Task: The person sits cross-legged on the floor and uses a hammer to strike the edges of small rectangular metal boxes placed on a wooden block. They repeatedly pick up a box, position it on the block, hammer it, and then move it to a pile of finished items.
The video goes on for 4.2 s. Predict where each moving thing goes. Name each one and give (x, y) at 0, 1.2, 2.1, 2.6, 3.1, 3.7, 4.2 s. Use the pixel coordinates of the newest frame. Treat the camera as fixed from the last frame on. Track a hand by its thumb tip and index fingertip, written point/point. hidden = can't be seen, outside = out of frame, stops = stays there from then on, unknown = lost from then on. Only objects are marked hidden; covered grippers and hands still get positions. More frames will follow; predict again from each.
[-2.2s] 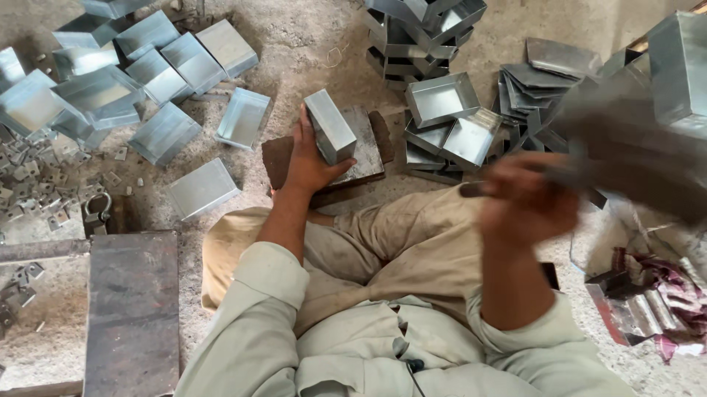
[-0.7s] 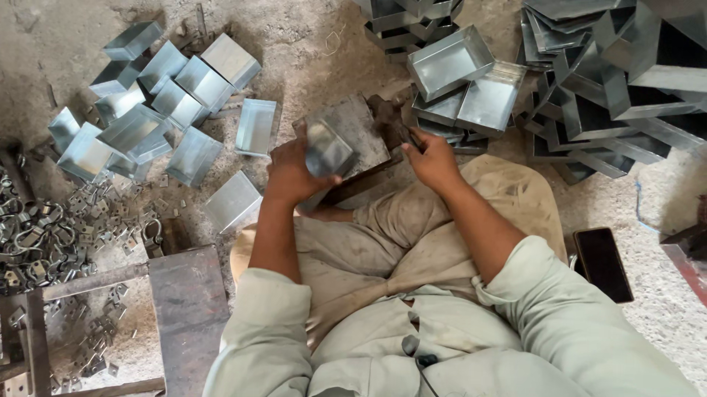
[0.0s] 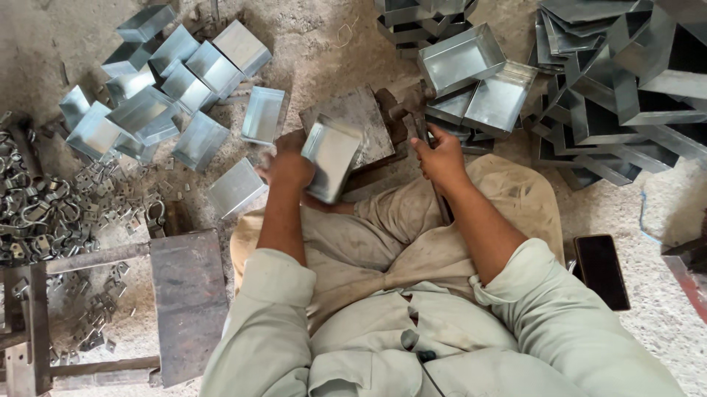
ball-peen hammer: (421, 130) (399, 127) (403, 139) (420, 153) (418, 145) (356, 145) (411, 127)
rectangular sheet-metal box: (330, 158) (338, 142) (334, 144) (338, 141) (334, 159) (319, 169) (326, 120)
left hand: (310, 158)/(287, 131) (329, 142)/(331, 129) (324, 145)/(330, 131) (350, 162)/(316, 121) (342, 171)/(307, 122) (316, 152)/(325, 162) (348, 163)/(287, 101)
right hand: (412, 139)/(415, 124) (400, 146)/(404, 113) (408, 160)/(415, 138) (415, 162)/(424, 145) (422, 161)/(431, 137) (386, 158)/(383, 130) (430, 151)/(439, 119)

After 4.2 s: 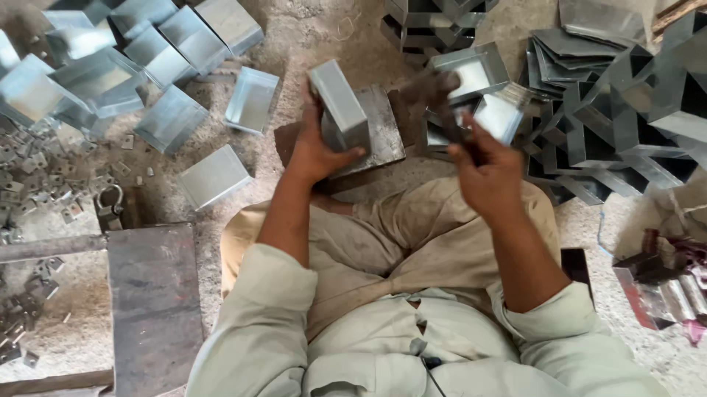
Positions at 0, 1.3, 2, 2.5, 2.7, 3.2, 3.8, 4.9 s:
ball-peen hammer: (449, 119) (421, 128) (397, 170) (397, 177) (397, 177) (397, 177) (417, 180) (423, 110)
rectangular sheet-metal box: (338, 107) (346, 104) (235, 98) (148, 61) stops
rectangular sheet-metal box: (468, 73) (468, 73) (468, 73) (468, 73) (465, 76) (454, 84) (354, 148) (345, 132)
left hand: (360, 153)/(303, 82) (363, 148)/(313, 85) (238, 136)/(224, 94) (291, 117)/(272, 103) (308, 125)/(294, 113) (308, 128)/(298, 118) (330, 136)/(332, 120) (338, 127)/(346, 119)
right hand: (452, 147)/(464, 116) (423, 153)/(431, 130) (396, 175)/(404, 150) (448, 117)/(456, 101) (448, 111)/(460, 89) (439, 119)/(439, 112) (408, 169)/(425, 137) (420, 131)/(430, 99)

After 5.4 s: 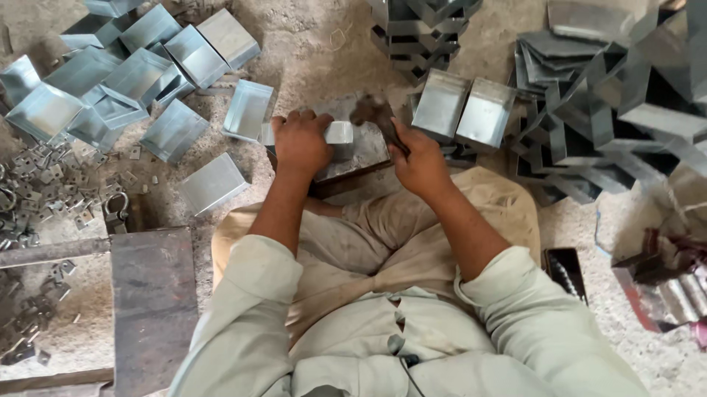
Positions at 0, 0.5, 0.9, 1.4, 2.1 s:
ball-peen hammer: (388, 130) (387, 140) (388, 142) (457, 87) (424, 151)
rectangular sheet-metal box: (323, 140) (329, 142) (328, 140) (312, 161) (334, 134)
left hand: (322, 140)/(330, 124) (341, 155)/(311, 111) (334, 180)/(312, 114) (315, 142)/(318, 156) (348, 164)/(314, 110)
right hand: (394, 150)/(394, 120) (391, 160)/(392, 133) (390, 158)/(392, 130) (432, 121)/(445, 85) (413, 154)/(417, 159)

